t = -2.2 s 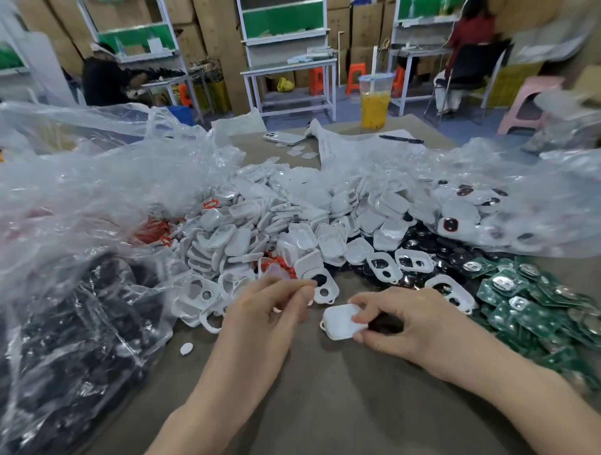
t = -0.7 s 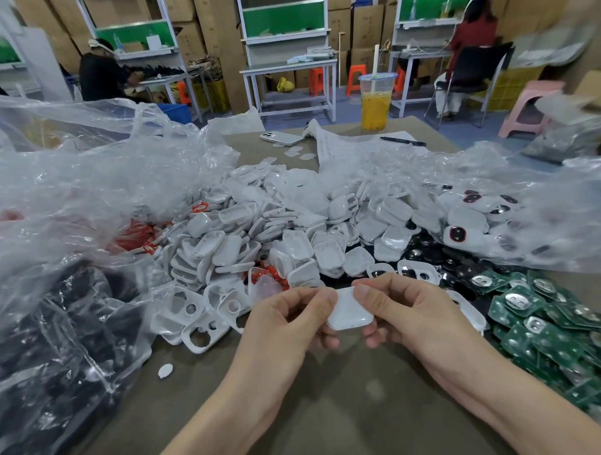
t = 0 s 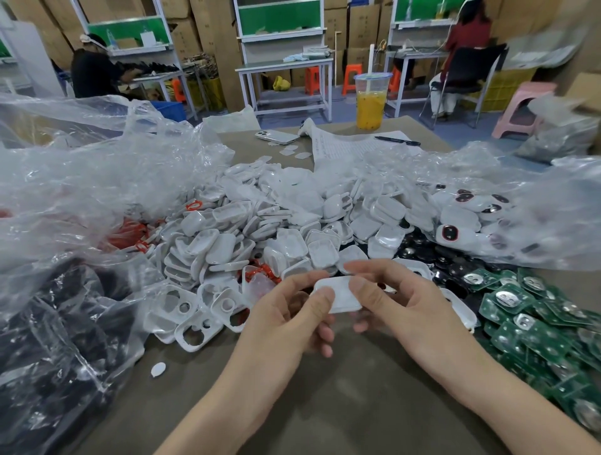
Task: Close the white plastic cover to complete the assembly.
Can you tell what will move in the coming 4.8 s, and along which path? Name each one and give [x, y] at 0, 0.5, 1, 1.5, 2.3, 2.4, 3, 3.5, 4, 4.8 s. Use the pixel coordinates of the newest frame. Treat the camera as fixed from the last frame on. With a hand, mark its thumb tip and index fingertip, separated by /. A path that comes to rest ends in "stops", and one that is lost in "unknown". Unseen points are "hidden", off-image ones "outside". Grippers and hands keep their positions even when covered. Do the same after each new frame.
white plastic casing with closed cover: [340, 294] [337, 303] [338, 304] [341, 289] [350, 298] [350, 299] [340, 303] [346, 306] [344, 300] [342, 297]
left hand: [333, 292]/[336, 278] [332, 302]/[347, 305] [334, 306]/[349, 306] [340, 293]/[348, 277] [334, 287]/[339, 315] [337, 290]/[340, 316] [333, 286]/[346, 290] [343, 287]/[352, 291] [344, 305]/[353, 275] [349, 294]/[358, 282]
right hand: [351, 280]/[343, 269] [343, 318]/[341, 307] [343, 316]/[342, 317] [365, 293]/[351, 286] [361, 265]/[340, 276] [366, 260]/[340, 274] [350, 283]/[334, 268] [355, 298]/[338, 275] [351, 294]/[340, 268] [355, 287]/[342, 264]

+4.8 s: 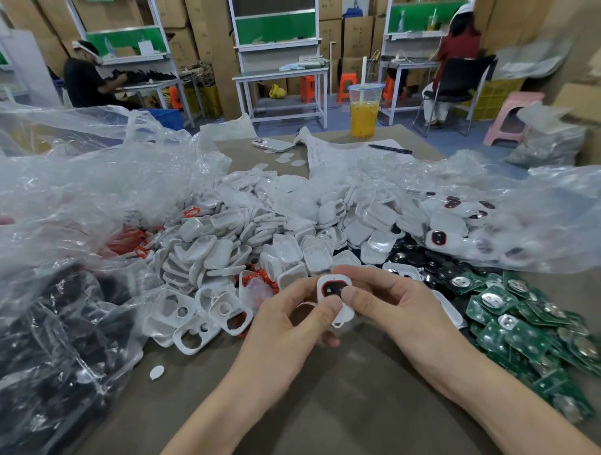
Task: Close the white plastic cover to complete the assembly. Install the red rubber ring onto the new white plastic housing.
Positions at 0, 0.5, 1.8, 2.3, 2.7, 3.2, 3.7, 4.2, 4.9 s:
white plastic casing with closed cover: [335, 299] [389, 243] [477, 224] stops
white plastic housing with holes: [300, 291] [300, 291] [300, 291] [307, 291] [317, 297] [363, 238] [366, 240] [357, 251] [343, 256]
red rubber ring: hidden hidden hidden hidden hidden hidden hidden [280, 291] [316, 247]
left hand: [342, 296]/[350, 285] [389, 242]/[406, 238] [299, 276]/[301, 259] [285, 261]/[293, 243] [291, 269]/[294, 249] [294, 288]/[308, 297] [304, 318]/[308, 320] [302, 321]/[300, 326] [303, 246]/[312, 234]
right hand: [347, 289]/[335, 267] [482, 225]/[468, 207] [325, 264]/[341, 230] [294, 296]/[302, 272] [312, 282]/[307, 282] [363, 227]/[360, 223] [359, 240]/[357, 220] [344, 260]/[346, 233] [319, 253]/[307, 251]

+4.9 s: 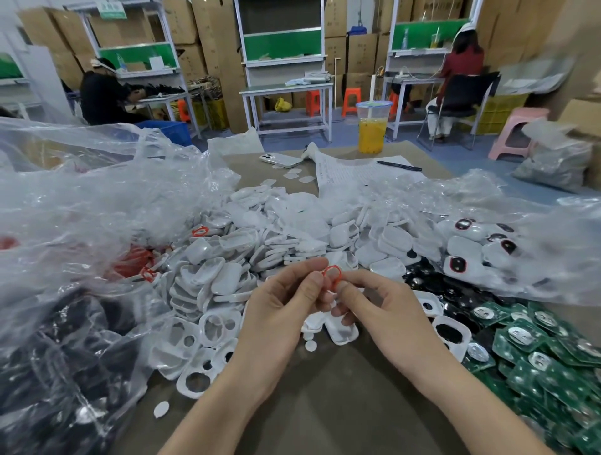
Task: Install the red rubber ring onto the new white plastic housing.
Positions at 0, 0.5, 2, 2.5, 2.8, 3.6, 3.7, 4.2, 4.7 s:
white plastic housing with holes: [366, 295] [348, 304] [368, 282] [329, 289] stops
red rubber ring: [332, 277] [322, 284] [331, 286] [327, 282] [325, 280] [325, 281] [326, 282] stops
left hand: [319, 276]/[327, 262] [319, 278]/[323, 278] [322, 280]/[324, 288] [322, 277]/[318, 287] [321, 282]/[319, 283] [318, 283]/[318, 283] [319, 284]/[317, 283] [322, 281]/[322, 282] [317, 278]/[326, 275]
right hand: [335, 282]/[322, 280] [332, 283]/[316, 294] [344, 277]/[342, 264] [336, 275]/[315, 271] [331, 281]/[313, 269] [328, 287]/[311, 273] [327, 288]/[310, 274] [327, 286]/[311, 279] [330, 283]/[314, 279]

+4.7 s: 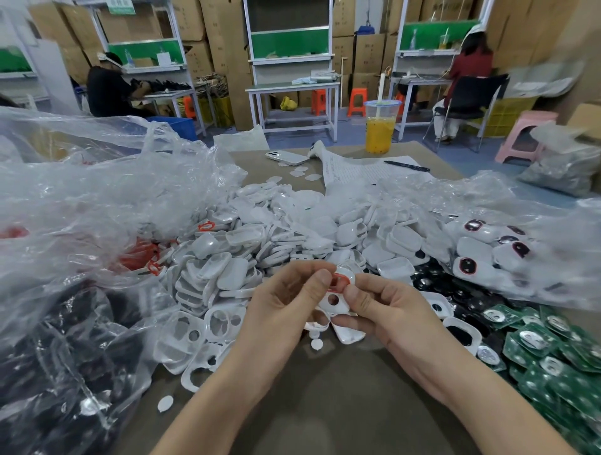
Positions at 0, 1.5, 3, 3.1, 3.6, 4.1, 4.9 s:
white plastic housing with holes: [336, 291] [339, 290] [341, 290] [342, 290] [335, 297] [333, 295] [386, 266]
red rubber ring: [339, 281] [341, 280] [341, 284] [342, 284] [338, 285] [334, 287] [392, 259]
left hand: [327, 275]/[336, 273] [341, 283]/[332, 252] [341, 278]/[341, 273] [342, 277]/[343, 274] [327, 284]/[328, 289] [323, 279]/[327, 285] [292, 267]/[307, 259]
right hand: [340, 280]/[324, 277] [348, 283]/[326, 281] [344, 277]/[334, 276] [343, 278]/[334, 277] [333, 285]/[324, 284] [338, 278]/[326, 284] [394, 251]/[374, 246]

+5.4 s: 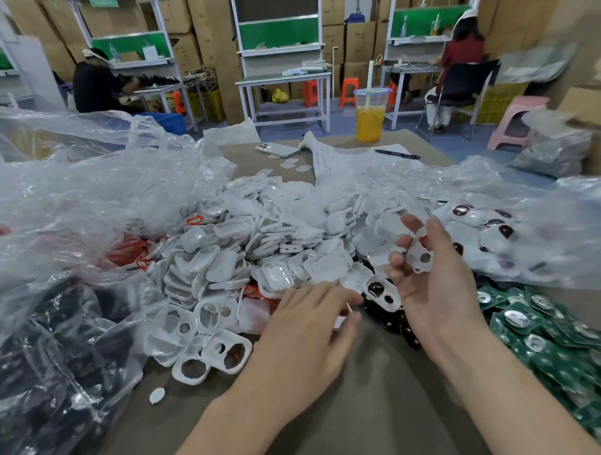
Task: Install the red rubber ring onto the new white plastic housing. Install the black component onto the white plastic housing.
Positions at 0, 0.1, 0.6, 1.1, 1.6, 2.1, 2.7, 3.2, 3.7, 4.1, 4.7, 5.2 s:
white plastic housing with holes: [421, 250] [426, 249] [404, 251] [362, 276] [364, 278] [362, 273] [357, 265] [358, 265] [332, 272] [331, 271] [328, 273] [343, 275]
red rubber ring: [425, 242] hidden hidden hidden hidden hidden [353, 255] [353, 256] hidden hidden hidden hidden
black oval component: hidden hidden hidden [329, 261] [325, 266] [328, 266] [331, 266] [329, 260] [332, 263] [334, 264] [330, 264] [343, 265]
left hand: [358, 314]/[360, 302] [381, 333]/[373, 311] [372, 304]/[364, 314] [322, 251]/[338, 266] [332, 270]/[333, 255] [328, 279]/[351, 273] [322, 262]/[327, 261] [322, 257]/[324, 257] [324, 262]/[326, 263] [326, 261]/[326, 269] [323, 258]/[321, 249] [324, 261]/[343, 251]
right hand: [429, 216]/[401, 216] [440, 213]/[407, 215] [390, 224]/[386, 231] [344, 250]/[331, 259] [333, 259]/[330, 263] [341, 252]/[331, 251] [351, 248]/[339, 238] [349, 249]/[342, 238] [334, 273]/[319, 245] [333, 272]/[319, 242] [327, 270]/[309, 248] [336, 265]/[334, 260]

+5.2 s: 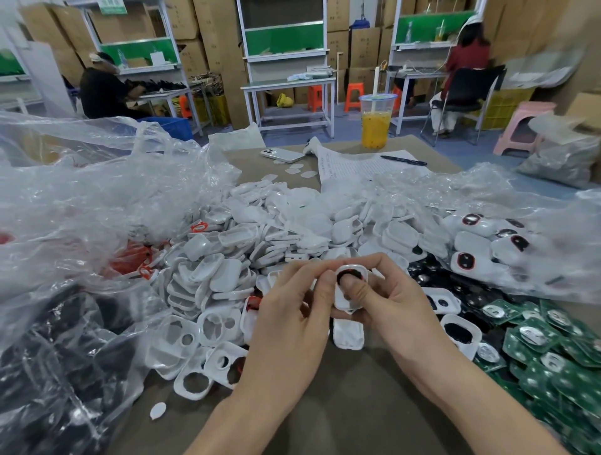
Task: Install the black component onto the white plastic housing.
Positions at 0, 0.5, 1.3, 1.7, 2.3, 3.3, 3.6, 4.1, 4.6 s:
white plastic housing with holes: [350, 287] [381, 267] [404, 255] [403, 256] [393, 263] [395, 264] [387, 268] [377, 271] [367, 276]
black oval component: [350, 277] [383, 257] [409, 247] [407, 247] [396, 254] [402, 258] [392, 261] [384, 263] [375, 269]
white plastic back cover: [348, 333] [348, 333] [337, 337] [331, 339] hidden hidden [340, 325] stops
left hand: [331, 273]/[350, 263] [318, 287]/[321, 268] [334, 323]/[340, 312] [327, 304]/[330, 299] [335, 289]/[332, 282] [346, 292]/[351, 280] [349, 269]/[367, 272] [338, 275]/[350, 268] [351, 280]/[354, 280]
right hand: [343, 276]/[341, 271] [378, 253]/[376, 255] [398, 242]/[399, 233] [396, 242]/[398, 234] [384, 251]/[385, 240] [392, 253]/[395, 246] [388, 255]/[388, 248] [377, 257]/[365, 249] [364, 265]/[361, 260]

